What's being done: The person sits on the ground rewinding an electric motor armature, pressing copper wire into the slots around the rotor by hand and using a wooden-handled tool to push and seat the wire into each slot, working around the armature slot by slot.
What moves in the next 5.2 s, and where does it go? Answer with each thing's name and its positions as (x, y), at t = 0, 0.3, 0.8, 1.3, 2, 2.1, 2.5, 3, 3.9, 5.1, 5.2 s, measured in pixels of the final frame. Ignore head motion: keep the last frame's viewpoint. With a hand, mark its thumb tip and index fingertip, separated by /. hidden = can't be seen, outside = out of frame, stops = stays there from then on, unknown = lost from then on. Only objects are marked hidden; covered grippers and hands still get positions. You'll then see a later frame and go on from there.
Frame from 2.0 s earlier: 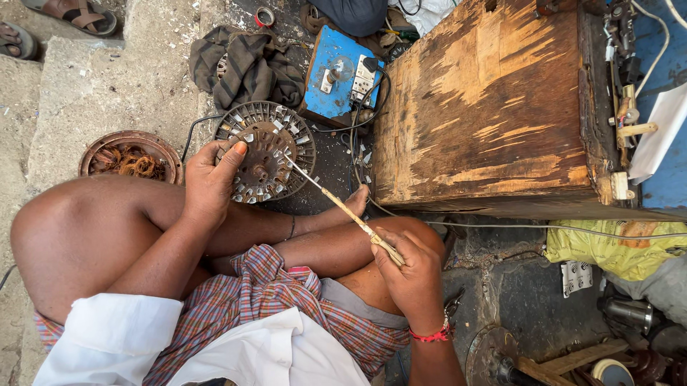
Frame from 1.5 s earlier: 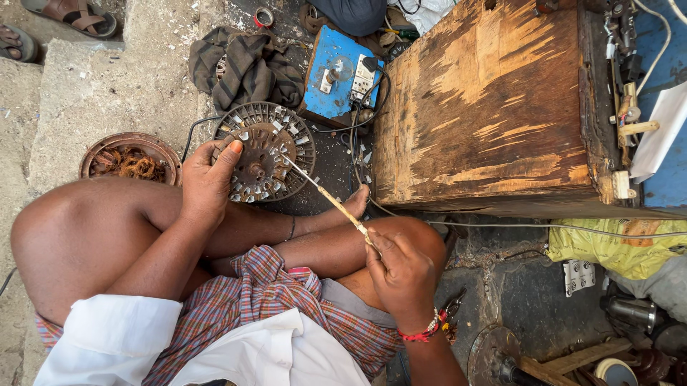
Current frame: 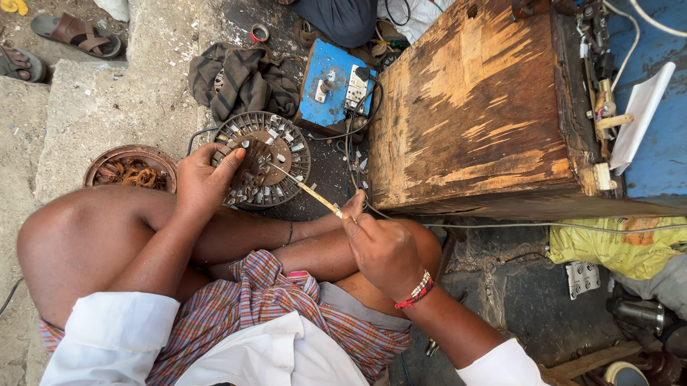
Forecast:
rusty slotted motor armature: (250, 170) (251, 171) (252, 172) (250, 173) (251, 175) (255, 184) (253, 176) (253, 175) (249, 173) (261, 181) (260, 179)
wooden-handled thin blade tool: (320, 198) (325, 198) (333, 200) (324, 205) (316, 203) (316, 203) (340, 203) (339, 205) (318, 212) (342, 221) (345, 221)
left hand: (246, 145)/(237, 148) (248, 147)/(240, 148) (251, 147)/(246, 149) (245, 143)/(243, 146) (251, 152)/(245, 154) (258, 159)/(252, 160) (246, 149)/(244, 153) (246, 150)/(245, 153) (242, 151)/(238, 152) (264, 165)/(258, 161) (262, 165)/(258, 160)
right hand: (351, 232)/(347, 218) (356, 229)/(357, 216) (363, 232)/(363, 219) (354, 243)/(355, 230) (333, 234)/(334, 223) (330, 226)/(330, 214) (373, 235)/(374, 221) (369, 238)/(372, 227) (350, 247)/(343, 245) (365, 251)/(367, 240) (370, 255)/(373, 244)

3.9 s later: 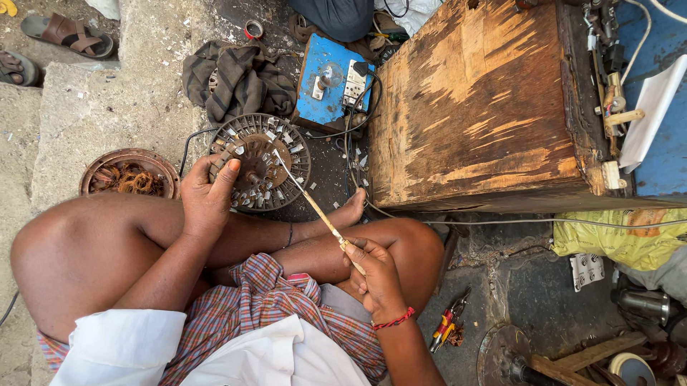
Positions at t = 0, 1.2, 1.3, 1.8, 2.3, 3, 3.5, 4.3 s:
rusty slotted motor armature: (247, 175) (260, 182) (259, 181) (255, 182) (256, 182) (263, 190) (254, 185) (259, 183)
wooden-handled thin blade tool: (319, 211) (343, 221) (346, 221) (346, 219) (335, 214) (348, 221) (348, 219) (336, 216)
left hand: (239, 153)/(236, 154) (263, 167)/(256, 162) (261, 166)/(256, 161) (256, 163)/(251, 159) (257, 165)/(251, 164) (255, 163)/(260, 164) (238, 154)/(244, 156) (245, 155)/(250, 157)
right hand: (352, 246)/(345, 244) (367, 252)/(369, 241) (372, 256)/(375, 245) (374, 254)/(376, 240) (359, 247)/(356, 231) (380, 260)/(383, 244) (381, 259)/(384, 242) (359, 253)/(359, 238)

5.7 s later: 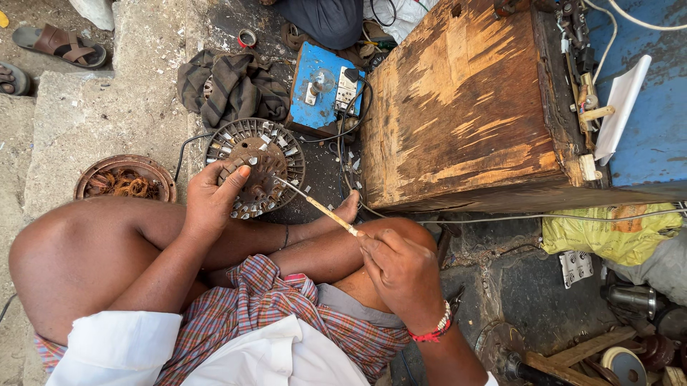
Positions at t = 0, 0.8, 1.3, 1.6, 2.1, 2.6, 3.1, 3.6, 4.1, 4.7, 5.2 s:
wooden-handled thin blade tool: (330, 214) (332, 214) (335, 214) (321, 209) (342, 208) (329, 207) (325, 208) (324, 209) (321, 207) (320, 199) (317, 196)
left hand: (249, 164)/(248, 161) (241, 160)/(246, 163) (243, 162)/(247, 164) (251, 169)/(255, 172) (244, 162)/(248, 164) (254, 167)/(257, 170) (258, 166)/(258, 171) (256, 161)/(256, 166) (259, 163)/(258, 161) stops
right hand: (362, 249)/(360, 236) (368, 249)/(368, 234) (369, 249)/(369, 235) (348, 237)/(344, 226) (379, 245)/(381, 230) (368, 245)/(369, 230) (366, 245)/(366, 233) (362, 247)/(357, 232) (358, 247)/(353, 231) (354, 230)/(355, 217) (351, 229)/(352, 217)

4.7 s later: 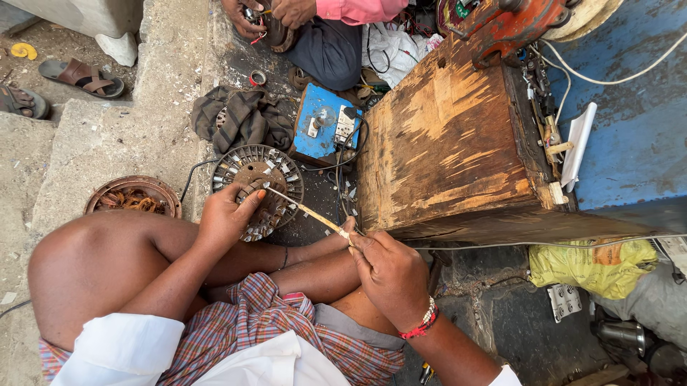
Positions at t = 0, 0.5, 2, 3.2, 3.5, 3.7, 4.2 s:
wooden-handled thin blade tool: (320, 219) (317, 216) (327, 218) (330, 228) (319, 234) (313, 235) (310, 228)
right hand: (351, 249)/(351, 237) (348, 248)/(348, 237) (364, 255)/(365, 241) (362, 260)/(365, 247) (346, 271)/(351, 260) (338, 274)/(343, 263) (336, 262)/(339, 253)

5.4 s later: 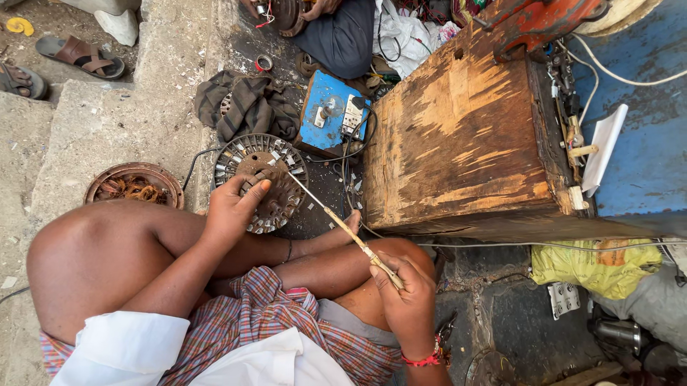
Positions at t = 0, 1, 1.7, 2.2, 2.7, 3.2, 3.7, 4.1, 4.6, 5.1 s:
rusty slotted motor armature: (266, 198) (263, 195) (264, 193) (258, 188) (258, 188) (262, 192) (257, 188) stops
wooden-handled thin blade tool: (346, 227) (343, 240) (338, 236) (348, 236) (343, 236) (330, 231) (337, 237) (335, 235) (333, 237) (327, 236)
left hand: (270, 180)/(267, 183) (253, 170)/(258, 171) (262, 177)/(260, 179) (241, 159)/(245, 164) (243, 164)/(246, 166) (254, 170)/(256, 174) (239, 162)/(244, 164) stops
right hand: (373, 267)/(379, 255) (372, 274)/(374, 262) (361, 265)/(361, 257) (376, 270)/(380, 261) (369, 269)/(369, 258) (351, 263)/(353, 253) (362, 268)/(365, 259) (358, 270)/(361, 260) (355, 271)/(358, 262) (348, 270)/(351, 264)

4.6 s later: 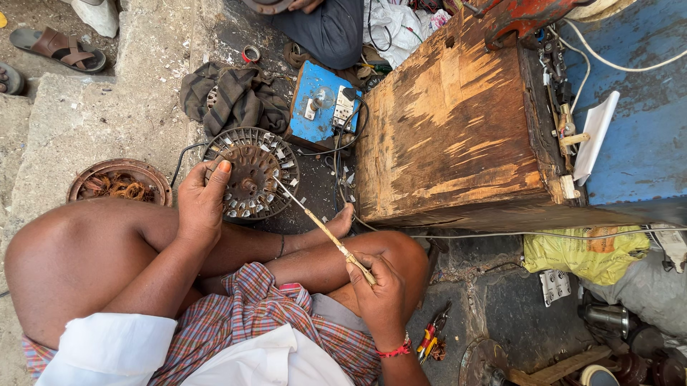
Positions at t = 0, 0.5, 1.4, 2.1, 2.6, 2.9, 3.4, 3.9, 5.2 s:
wooden-handled thin blade tool: (326, 231) (320, 230) (301, 229) (331, 213) (319, 217) (319, 218) (322, 219) (321, 220) (328, 213)
left hand: (228, 157)/(232, 159) (230, 157)/(232, 159) (244, 162)/(235, 166) (234, 159)/(229, 161) (221, 154)/(223, 154) (219, 154)/(221, 153) (222, 154)/(224, 155) (222, 154)/(225, 155) (228, 155)/(225, 161)
right hand: (349, 264)/(352, 255) (342, 263)/(345, 257) (318, 258)/(321, 253) (358, 244)/(363, 235) (347, 248)/(349, 240) (346, 249)/(348, 240) (348, 249)/(352, 242) (345, 250)/(350, 241) (351, 246)/(356, 238)

